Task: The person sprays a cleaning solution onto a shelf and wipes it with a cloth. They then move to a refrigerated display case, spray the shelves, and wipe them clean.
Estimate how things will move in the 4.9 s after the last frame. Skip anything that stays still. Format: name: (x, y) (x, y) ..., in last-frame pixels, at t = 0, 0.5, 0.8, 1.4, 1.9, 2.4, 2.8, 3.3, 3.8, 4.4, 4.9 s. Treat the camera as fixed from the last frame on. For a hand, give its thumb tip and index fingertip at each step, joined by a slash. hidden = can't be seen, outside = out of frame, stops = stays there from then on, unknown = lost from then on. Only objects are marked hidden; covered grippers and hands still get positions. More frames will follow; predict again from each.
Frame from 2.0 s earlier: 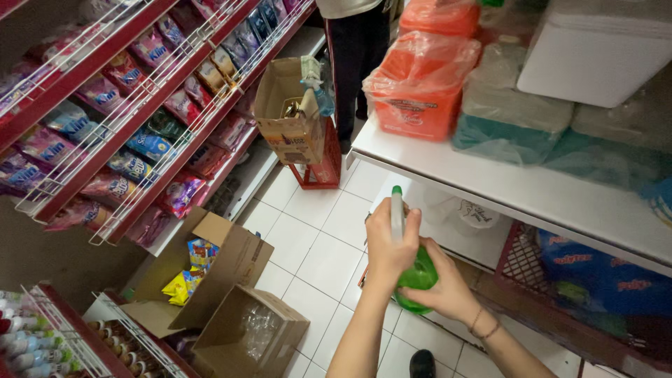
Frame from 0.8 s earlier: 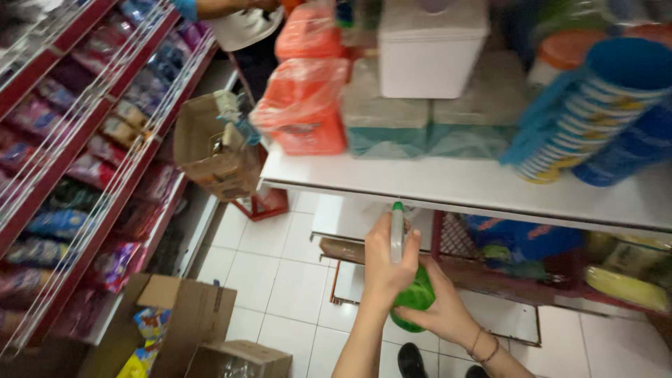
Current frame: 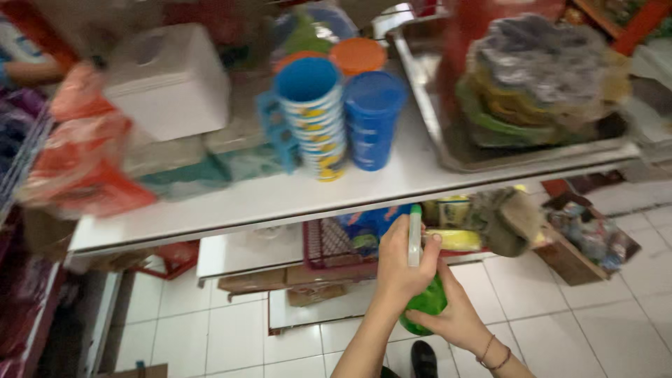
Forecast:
green spray bottle: (423, 294) (500, 263) (524, 244) (496, 237) (395, 240) (402, 215) stops
olive-brown cloth: (514, 223) (514, 223) (514, 223) (514, 223) (514, 223) (507, 179) (555, 192) (475, 157) (491, 170) (531, 161) (266, 212)
left hand: (435, 236)/(421, 234) (521, 213)/(507, 211) (545, 198)/(536, 195) (480, 262)/(476, 241) (364, 273)/(364, 266) (433, 255)/(428, 251) (546, 260)/(534, 220) (465, 194)/(484, 163) (490, 196)/(511, 166) (531, 186)/(551, 152) (297, 229)/(294, 197)
right hand: (409, 314)/(427, 252) (475, 289)/(495, 250) (491, 273)/(513, 239) (485, 284)/(472, 240) (466, 263)/(466, 228) (497, 224)/(501, 200) (555, 222)/(562, 197) (575, 231)/(585, 200) (544, 257)/(541, 240) (551, 226)/(546, 212) (410, 246)/(399, 232)

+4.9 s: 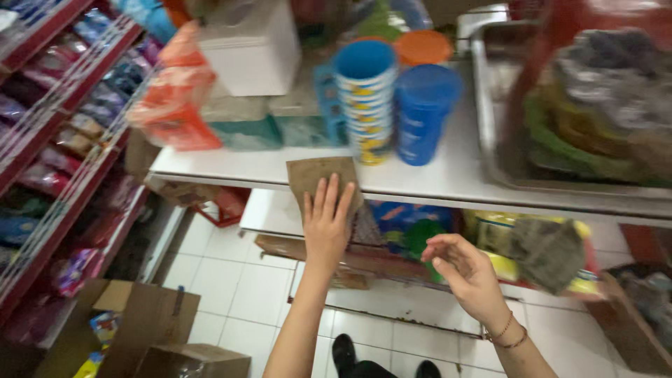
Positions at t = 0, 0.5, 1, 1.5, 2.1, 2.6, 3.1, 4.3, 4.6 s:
olive-brown cloth: (323, 187) (341, 193) (266, 172) (329, 190) (217, 195) (203, 198) (365, 206) (525, 245) (548, 257)
left hand: (342, 211)/(349, 183) (356, 230)/(360, 201) (270, 197)/(279, 174) (321, 219)/(333, 202) (233, 220)/(226, 194) (225, 223)/(206, 193) (363, 233)/(385, 211) (533, 272)/(551, 259) (548, 300)/(575, 284)
right hand: (436, 264)/(430, 247) (367, 240)/(363, 229) (345, 220)/(344, 212) (323, 221)/(327, 212) (281, 223)/(280, 191) (298, 229)/(295, 196) (389, 228)/(398, 212) (523, 319)/(528, 307) (534, 317)/(543, 309)

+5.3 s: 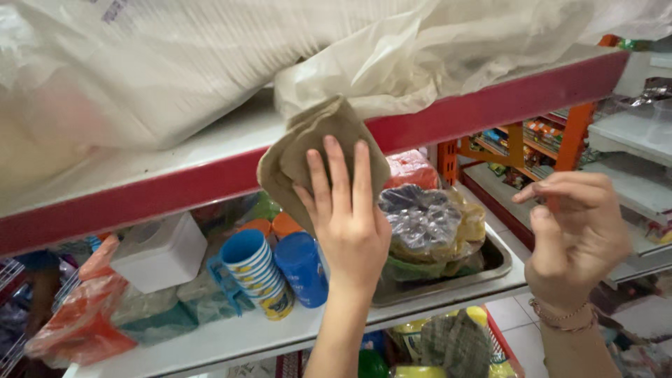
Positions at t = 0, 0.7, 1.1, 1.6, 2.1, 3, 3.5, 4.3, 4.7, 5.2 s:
olive-brown cloth: (320, 163) (598, 119) (482, 147) (209, 226) (50, 294) (56, 292) outside (72, 303) (237, 247) (438, 166)
left hand: (364, 199)/(361, 146) (632, 169)/(656, 115) (505, 186)/(525, 138) (244, 255)/(234, 207) (144, 312)/(79, 273) (117, 326)/(72, 280) (33, 363)/outside (111, 336)/(79, 303) (261, 285)/(264, 249) (463, 199)/(472, 166)
right hand: (544, 207)/(549, 187) (654, 216)/(666, 199) (564, 219)/(569, 205) (368, 250)/(363, 234) (235, 287)/(225, 275) (146, 310)/(129, 298) (23, 365)/outside (65, 357)/(47, 333) (303, 283)/(302, 260) (519, 209)/(536, 180)

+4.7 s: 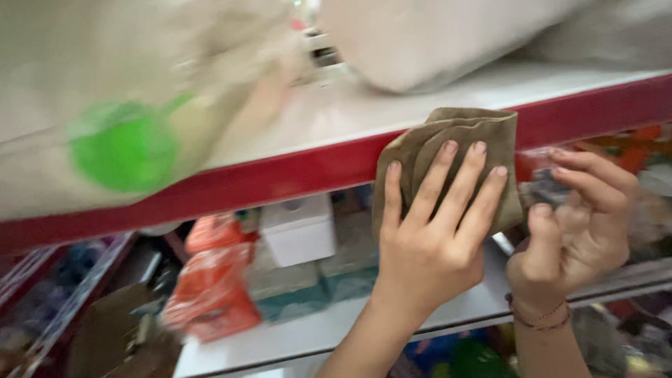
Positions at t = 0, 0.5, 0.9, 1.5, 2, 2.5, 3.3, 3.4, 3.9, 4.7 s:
olive-brown cloth: (449, 173) (609, 127) outside (657, 154) (474, 242) (576, 223) (600, 309) (599, 312) (543, 291) (531, 253)
green checkered cloth: (606, 313) (606, 313) (606, 313) (606, 313) (606, 313) (606, 313) (505, 250) (505, 253) (494, 247) (454, 231)
left hand: (477, 214)/(498, 169) (654, 147)/(668, 113) outside (623, 166)/(660, 129) (487, 251)/(501, 225) (578, 226)/(601, 205) (523, 292)/(523, 264) (513, 288)/(520, 264) (473, 266)/(475, 254) (445, 253)/(439, 234)
right hand: (546, 205)/(560, 175) outside outside outside (561, 216)/(556, 195) (635, 203)/(638, 186) (601, 293)/(600, 289) (602, 296)/(601, 292) (556, 279)/(548, 274) (501, 259)/(500, 231)

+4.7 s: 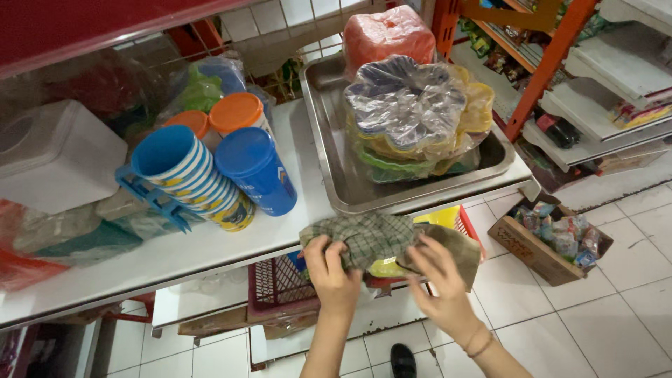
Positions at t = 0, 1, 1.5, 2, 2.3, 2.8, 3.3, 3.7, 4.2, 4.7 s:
green checkered cloth: (360, 238) (428, 226) (508, 203) (409, 237) (245, 286) outside outside outside outside outside
left hand: (350, 261)/(341, 243) (437, 238)/(452, 215) (516, 221)/(530, 195) (423, 250)/(434, 221) (284, 283)/(284, 254) (72, 369)/(30, 341) outside (83, 348)/(36, 332) (102, 337)/(72, 326) (32, 371)/(11, 364)
right hand: (411, 273)/(414, 243) (483, 255)/(483, 235) (521, 264)/(525, 248) (456, 262)/(455, 246) (341, 280)/(334, 268) (144, 345)/(135, 338) (103, 340)/(77, 330) (133, 323)/(109, 311) (153, 307)/(136, 304) (163, 303)/(146, 305)

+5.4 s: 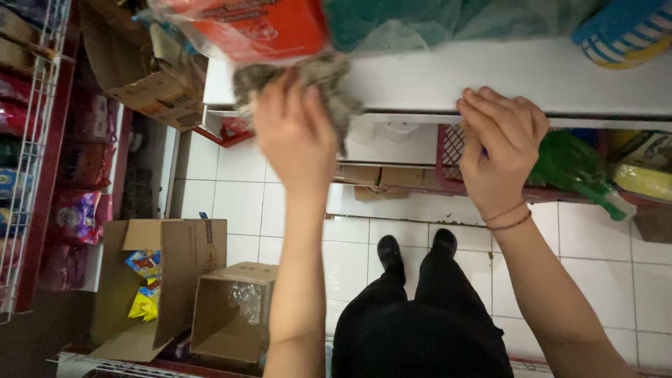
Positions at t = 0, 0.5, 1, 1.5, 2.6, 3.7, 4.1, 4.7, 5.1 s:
green checkered cloth: (299, 94) (291, 94) (550, 119) (586, 131) (498, 159) hidden hidden hidden hidden
left hand: (312, 93)/(305, 82) (299, 92)/(300, 83) (594, 156)/(576, 108) (578, 155)/(633, 112) (507, 184)/(532, 159) unknown
right hand: (469, 117)/(459, 108) (474, 114)/(467, 104) (639, 153)/(648, 138) outside outside unknown

